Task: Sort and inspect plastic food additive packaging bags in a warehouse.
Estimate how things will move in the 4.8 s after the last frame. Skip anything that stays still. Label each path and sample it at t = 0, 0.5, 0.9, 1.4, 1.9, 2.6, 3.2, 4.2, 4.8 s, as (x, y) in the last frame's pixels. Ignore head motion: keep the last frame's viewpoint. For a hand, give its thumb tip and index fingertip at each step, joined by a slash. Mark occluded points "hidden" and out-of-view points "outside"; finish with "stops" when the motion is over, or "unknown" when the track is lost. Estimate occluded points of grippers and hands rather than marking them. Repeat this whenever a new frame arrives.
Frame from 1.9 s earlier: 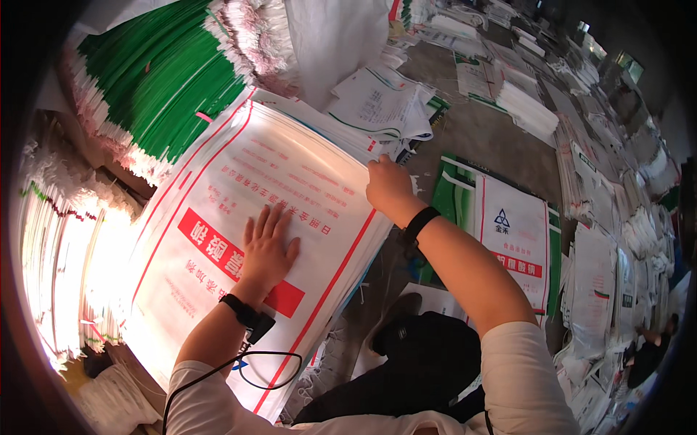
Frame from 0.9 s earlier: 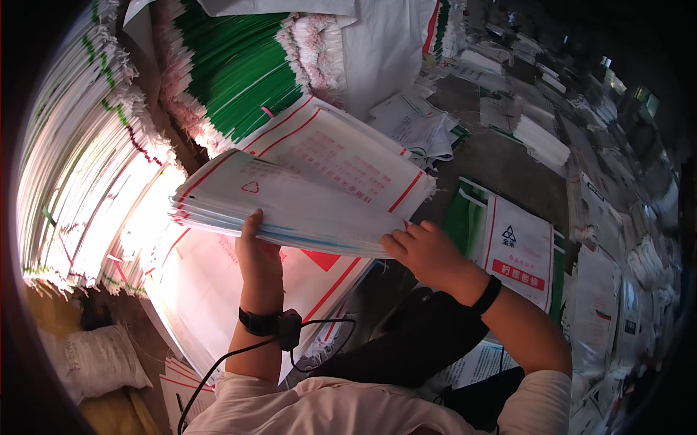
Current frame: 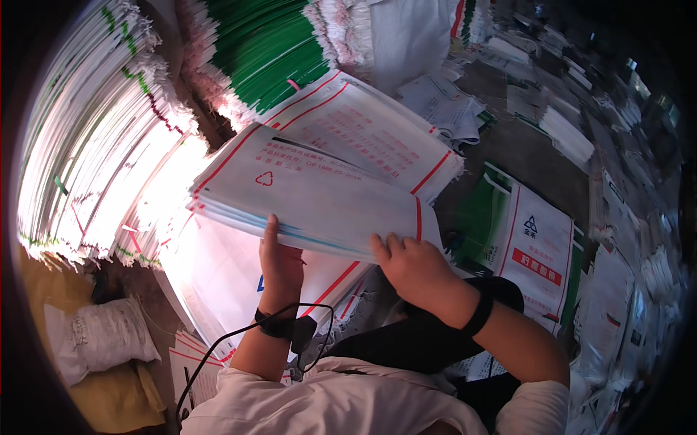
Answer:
white bag with red label and blue logo: hidden hidden hidden (305, 203) (305, 203) (305, 203) (304, 210) (301, 218) (305, 209)
left hand: (274, 220)/(287, 207) (306, 201)/(319, 192) (383, 186)/(378, 157) (294, 252)/(284, 224) (287, 249)/(276, 227) (279, 243)/(264, 224) (215, 295)/(206, 289) (241, 310)/(243, 308) (229, 295)/(233, 298)
right hand: (395, 265)/(380, 237) (378, 262)/(368, 221) (431, 214)/(434, 171) (486, 223)/(486, 209) (487, 212)/(479, 202) (456, 230)/(447, 219) (334, 281)/(323, 268) (321, 332)/(281, 306) (337, 303)/(311, 275)

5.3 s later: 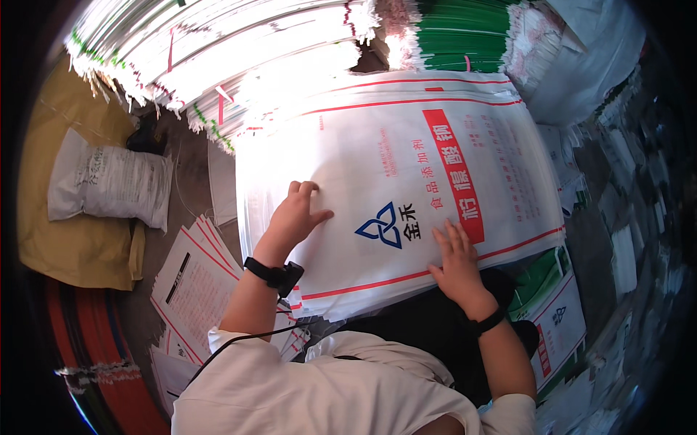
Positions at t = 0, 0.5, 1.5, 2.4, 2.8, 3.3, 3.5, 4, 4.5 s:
white bag with red label and blue logo: (427, 185) (456, 214) (449, 222) (542, 264) (548, 293) outside hidden hidden outside
left hand: (328, 212)/(315, 188) (402, 275)/(402, 253) (289, 244)/(298, 238) (458, 289)/(456, 272) (458, 294)/(468, 277) (535, 259)/(531, 243) (548, 261)/(543, 248) (545, 240)/(540, 234) (545, 227)/(542, 214)
right hand: (433, 267)/(437, 231) (442, 271)/(435, 255) (566, 291)/(573, 287) (582, 389)/(581, 380) (534, 417)/(542, 413) outside unknown

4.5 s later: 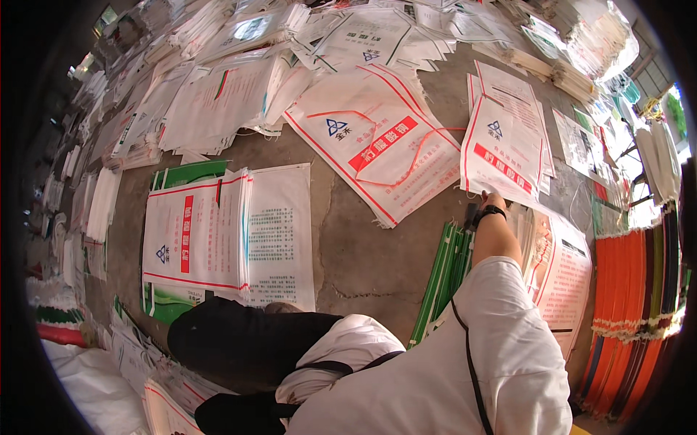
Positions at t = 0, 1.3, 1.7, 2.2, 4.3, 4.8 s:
white bag with red label and blue logo: (503, 156) (516, 164) hidden hidden hidden hidden
white bag with red label and blue logo: (169, 413) (169, 413) (169, 413) (169, 413) outside outside
left hand: outside/(172, 432) outside outside outside outside outside
right hand: (491, 192)/(492, 192) (304, 224)/(301, 219) (182, 334)/(177, 335) (192, 417)/(180, 417) (207, 420)/(211, 428) (189, 382)/(196, 391)

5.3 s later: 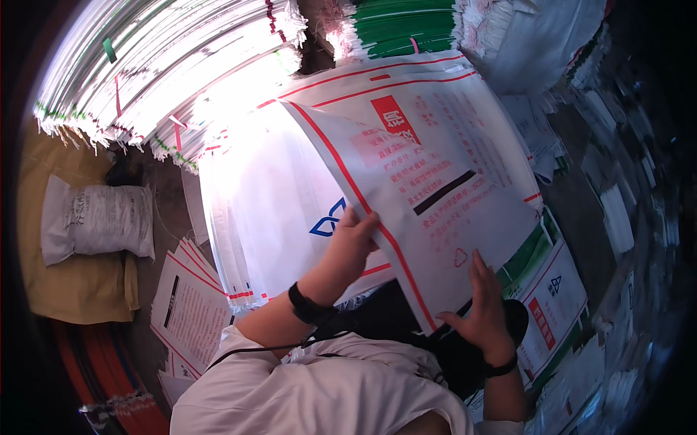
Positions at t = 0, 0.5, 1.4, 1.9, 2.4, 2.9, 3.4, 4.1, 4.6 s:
white bag with red label and blue logo: (419, 201) (418, 200) (487, 178) (534, 166) (555, 277) (539, 294) (521, 288) (543, 277) (543, 277)
left hand: (374, 215)/(375, 201) (375, 226)/(374, 209) (342, 178)/(350, 157) (373, 226)/(380, 202) (365, 183)/(369, 163) (371, 178)/(376, 155) (376, 181)/(383, 158) (384, 183)/(391, 160) (388, 185)/(394, 162)
right hand: (446, 313)/(468, 267) (423, 326)/(444, 277) (544, 177)/(546, 174) (626, 262)/(628, 258) (520, 348)/(517, 350) (489, 351)/(485, 353) (479, 348)/(478, 350) (547, 233)/(548, 225) (531, 200)/(535, 193)

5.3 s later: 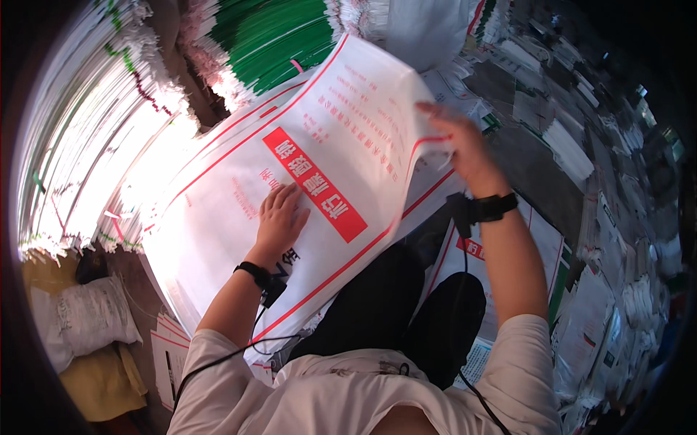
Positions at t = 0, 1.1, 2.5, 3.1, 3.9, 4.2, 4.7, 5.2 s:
white bag with red label and blue logo: (310, 190) (442, 190) (486, 251) (486, 251) (486, 251) (486, 251) hidden hidden
white bag with red label and blue logo: hidden (282, 189) (282, 189) (301, 192) (311, 166) (464, 167) (524, 249) (480, 266)
left hand: (303, 214)/(297, 189) (358, 205)/(387, 175) (337, 220)/(344, 198) (345, 223)/(349, 201) (363, 240)/(356, 200) (392, 281)/(401, 242) (372, 256)/(378, 233) (326, 258)/(334, 232)
right hand: (433, 118)/(420, 105) (605, 260)/(600, 231) (491, 242)/(491, 232) (441, 163)/(444, 147) (499, 149)/(491, 149) (562, 261)/(567, 256) (499, 354)/(505, 354) (483, 339)/(484, 346)

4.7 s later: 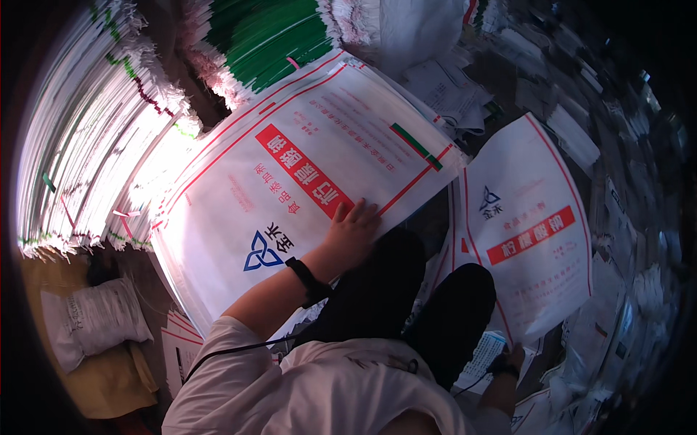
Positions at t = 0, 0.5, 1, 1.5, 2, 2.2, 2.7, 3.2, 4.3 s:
white bag with red label and blue logo: (528, 234) (484, 253) (497, 253) stops
white bag with red label and green tape strip: (300, 179) (300, 179) (300, 179) (300, 179) (302, 179) (305, 179) (302, 178) (304, 166) (281, 173)
left hand: (371, 243)/(377, 219) (325, 245)/(332, 219) (273, 201)/(269, 182) (267, 197)/(260, 177) (271, 196)/(266, 176) (272, 194)/(266, 175) (276, 195)/(270, 177) (332, 199)/(342, 195) (361, 265)/(358, 225)
right hand: (508, 344)/(513, 345) (490, 328)/(492, 336) (467, 342)/(469, 342) (500, 222)/(500, 220) (452, 159)/(456, 147) (449, 152)/(453, 150) (362, 215)/(369, 212) (348, 224)/(358, 215) (352, 207)/(361, 159)

